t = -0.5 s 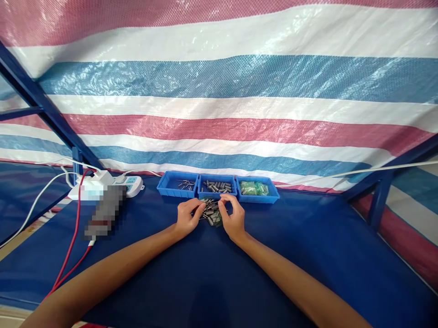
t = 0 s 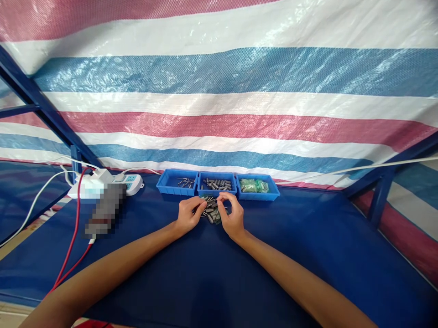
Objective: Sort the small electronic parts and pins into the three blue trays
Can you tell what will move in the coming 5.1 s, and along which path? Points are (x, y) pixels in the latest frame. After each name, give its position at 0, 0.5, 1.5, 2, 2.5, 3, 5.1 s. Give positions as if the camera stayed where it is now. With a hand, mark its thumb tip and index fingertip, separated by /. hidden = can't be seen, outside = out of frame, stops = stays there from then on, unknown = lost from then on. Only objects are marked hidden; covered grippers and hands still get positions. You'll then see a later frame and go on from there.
right hand: (221, 202)/(220, 195) (221, 202)/(219, 195) (221, 202)/(218, 196) (220, 202)/(219, 197) (221, 202)/(218, 197) (221, 203)/(218, 197) (207, 230)/(198, 228)

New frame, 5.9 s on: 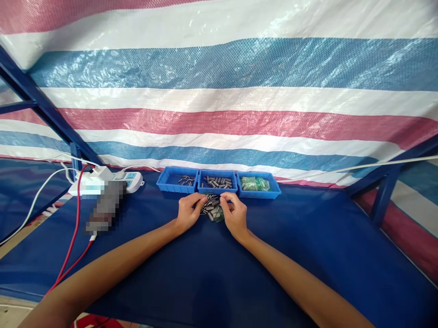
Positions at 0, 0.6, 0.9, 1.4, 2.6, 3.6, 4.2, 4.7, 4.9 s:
thin metal pin: (211, 197) (213, 197) (212, 198) (212, 197) (208, 197) (202, 189) (189, 171) hidden hidden
left hand: (205, 198)/(208, 200) (206, 199)/(209, 201) (208, 200)/(209, 204) (208, 199)/(210, 198) (205, 198)/(207, 190) (199, 192)/(204, 188) (189, 169)/(190, 165) (204, 194)/(205, 193) (206, 194)/(206, 193)
right hand: (223, 199)/(220, 197) (222, 199)/(218, 194) (219, 201)/(214, 197) (217, 201)/(214, 202) (215, 205)/(210, 202) (215, 204)/(212, 207) (216, 202)/(214, 207) (213, 210)/(212, 213) (210, 216)/(210, 215)

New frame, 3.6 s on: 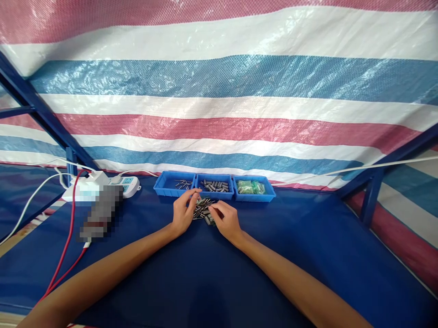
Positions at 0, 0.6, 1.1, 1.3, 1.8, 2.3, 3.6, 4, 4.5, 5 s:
thin metal pin: (199, 193) (187, 175) hidden hidden hidden hidden hidden hidden hidden hidden
left hand: (197, 196)/(201, 192) (187, 173)/(187, 170) (202, 198)/(202, 197) (203, 198)/(203, 197) (202, 199)/(201, 195) (202, 200)/(201, 197) (207, 205)/(207, 204) stops
right hand: (212, 208)/(209, 211) (213, 206)/(211, 211) (210, 214)/(209, 217) (207, 220)/(207, 220) (206, 222)/(206, 221) (216, 203)/(214, 201) (216, 205)/(215, 199) (217, 203)/(216, 201) stops

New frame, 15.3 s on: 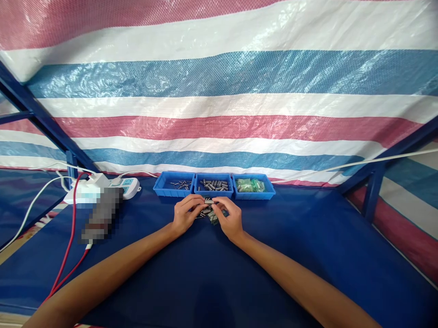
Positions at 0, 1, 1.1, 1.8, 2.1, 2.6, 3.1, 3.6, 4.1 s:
left hand: (205, 206)/(205, 206) (207, 207)/(207, 202) (206, 206)/(206, 201) (201, 202)/(207, 193) (201, 202)/(207, 193) (204, 204)/(210, 195) (205, 205)/(211, 198) stops

